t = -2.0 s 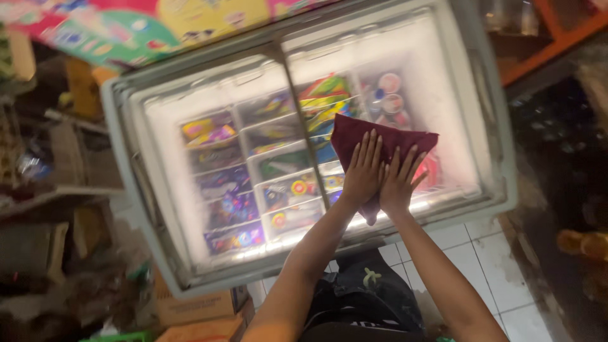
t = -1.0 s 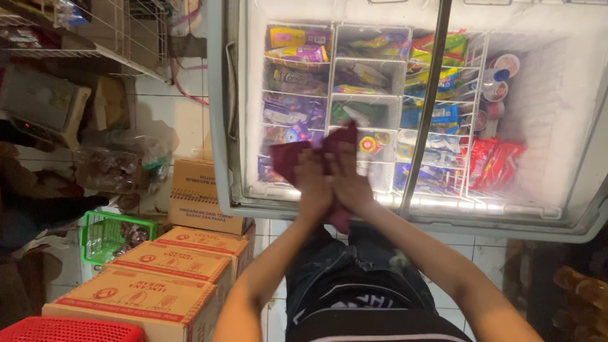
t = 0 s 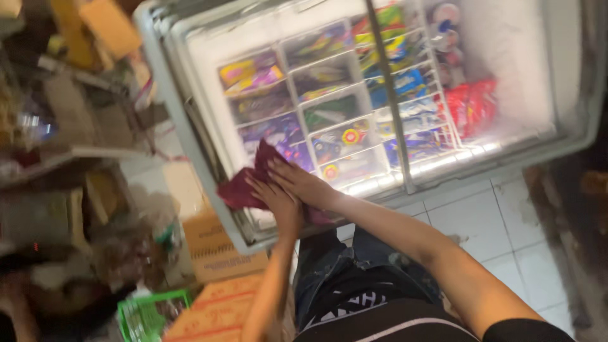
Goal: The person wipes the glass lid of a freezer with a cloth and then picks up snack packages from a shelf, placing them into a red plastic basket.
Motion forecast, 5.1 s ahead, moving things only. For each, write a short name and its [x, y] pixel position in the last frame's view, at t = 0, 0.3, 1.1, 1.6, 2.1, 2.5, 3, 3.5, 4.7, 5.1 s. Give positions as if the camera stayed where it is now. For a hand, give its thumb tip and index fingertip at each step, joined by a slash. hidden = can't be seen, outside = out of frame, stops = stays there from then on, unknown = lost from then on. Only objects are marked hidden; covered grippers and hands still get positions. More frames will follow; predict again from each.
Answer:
maroon cloth: [263, 185] [397, 117] [575, 120] [595, 125] [601, 42] outside [501, 152] [524, 268] outside outside
left hand: [288, 182]/[265, 168] [389, 153]/[385, 122] [505, 137]/[521, 105] [526, 131]/[554, 100] [514, 133]/[539, 104] [518, 132]/[544, 103] [495, 148]/[511, 121] [517, 250]/[516, 233] outside outside
right hand: [285, 183]/[270, 169] [409, 129]/[414, 107] [538, 129]/[570, 115] [572, 124]/outside [577, 48]/outside [594, 53]/outside [490, 162]/[510, 148] [533, 268]/[534, 269] outside outside

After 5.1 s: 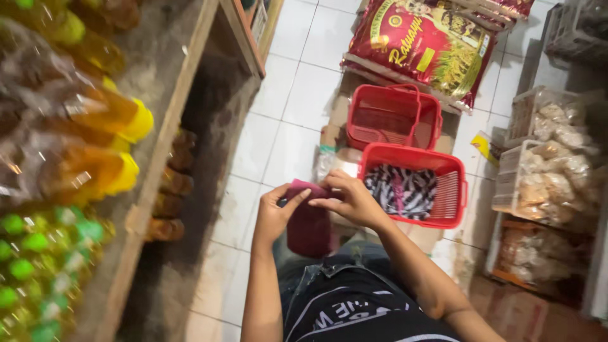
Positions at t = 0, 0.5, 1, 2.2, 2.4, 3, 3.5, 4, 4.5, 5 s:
maroon cloth: [309, 219] [283, 117] [307, 49] outside outside outside outside [405, 34] [414, 19] [414, 19]
left hand: [306, 193]/[305, 187] [212, 88]/[213, 78] outside outside outside outside outside outside outside [405, 37]/[430, 36]
right hand: [313, 205]/[318, 186] [281, 79]/[285, 73] outside outside outside outside outside outside [407, 3]/[430, 11] [399, 88]/[417, 100]

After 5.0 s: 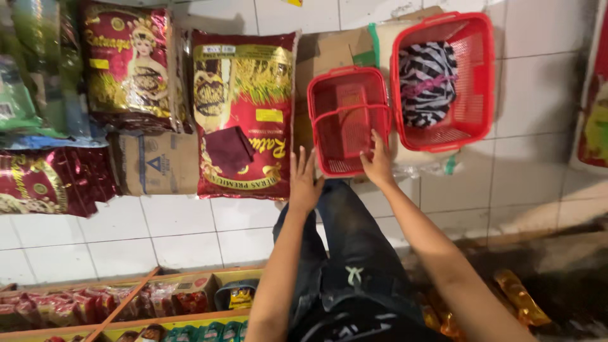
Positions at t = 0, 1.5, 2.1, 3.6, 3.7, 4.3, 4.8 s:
empty red plastic basket: [349, 120] [327, 120] [209, 200] outside outside outside outside
left hand: [322, 178]/[311, 151] [306, 143]/[313, 142] [184, 240]/[196, 240] outside outside outside outside
right hand: [360, 152]/[373, 128] [317, 148]/[311, 139] [264, 142]/[266, 103] outside outside outside outside

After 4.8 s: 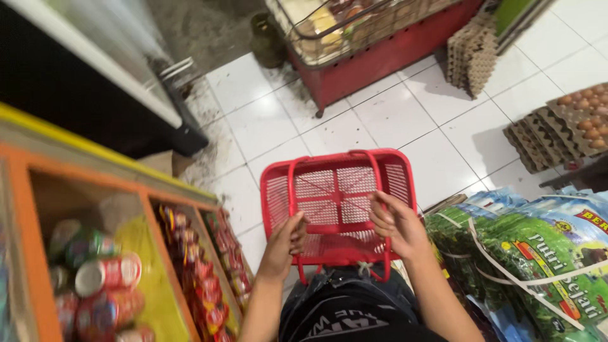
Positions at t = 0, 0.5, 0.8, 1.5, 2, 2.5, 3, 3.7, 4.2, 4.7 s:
empty red plastic basket: [337, 207] [353, 108] [383, 67] outside outside outside outside outside outside outside
left hand: [298, 218]/[305, 226] [322, 98]/[326, 107] [363, 49]/[362, 56] outside outside outside outside outside outside outside
right hand: [384, 197]/[375, 204] [398, 103]/[389, 106] [428, 75]/[420, 79] [543, 22]/[535, 20] outside outside outside outside outside outside

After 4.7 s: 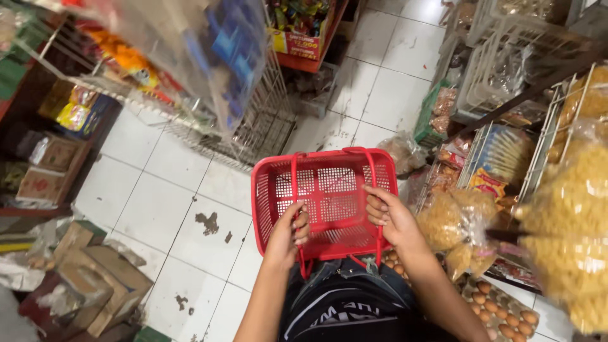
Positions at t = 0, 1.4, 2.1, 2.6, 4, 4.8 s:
empty red plastic basket: [324, 203] outside outside outside outside outside
left hand: [300, 205]/[304, 213] outside outside outside outside outside
right hand: [372, 191]/[364, 192] outside outside outside outside outside

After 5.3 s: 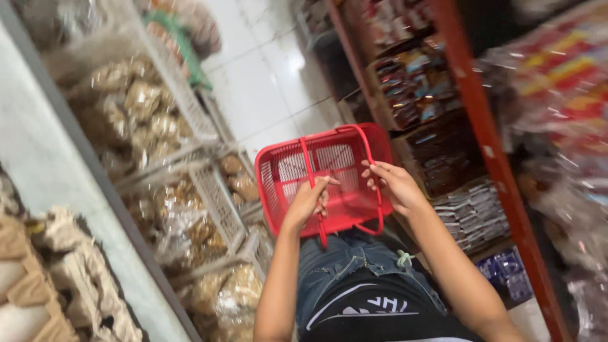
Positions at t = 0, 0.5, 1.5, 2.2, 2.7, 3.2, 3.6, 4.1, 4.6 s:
empty red plastic basket: [326, 180] [427, 213] [393, 199] [268, 47] outside outside outside outside outside
left hand: [324, 178]/[335, 184] [418, 174]/[432, 180] [346, 151]/[342, 152] [214, 39]/[216, 30] outside outside outside outside outside
right hand: [374, 166]/[364, 163] [504, 241]/[480, 224] [471, 211]/[454, 208] outside outside outside outside outside outside

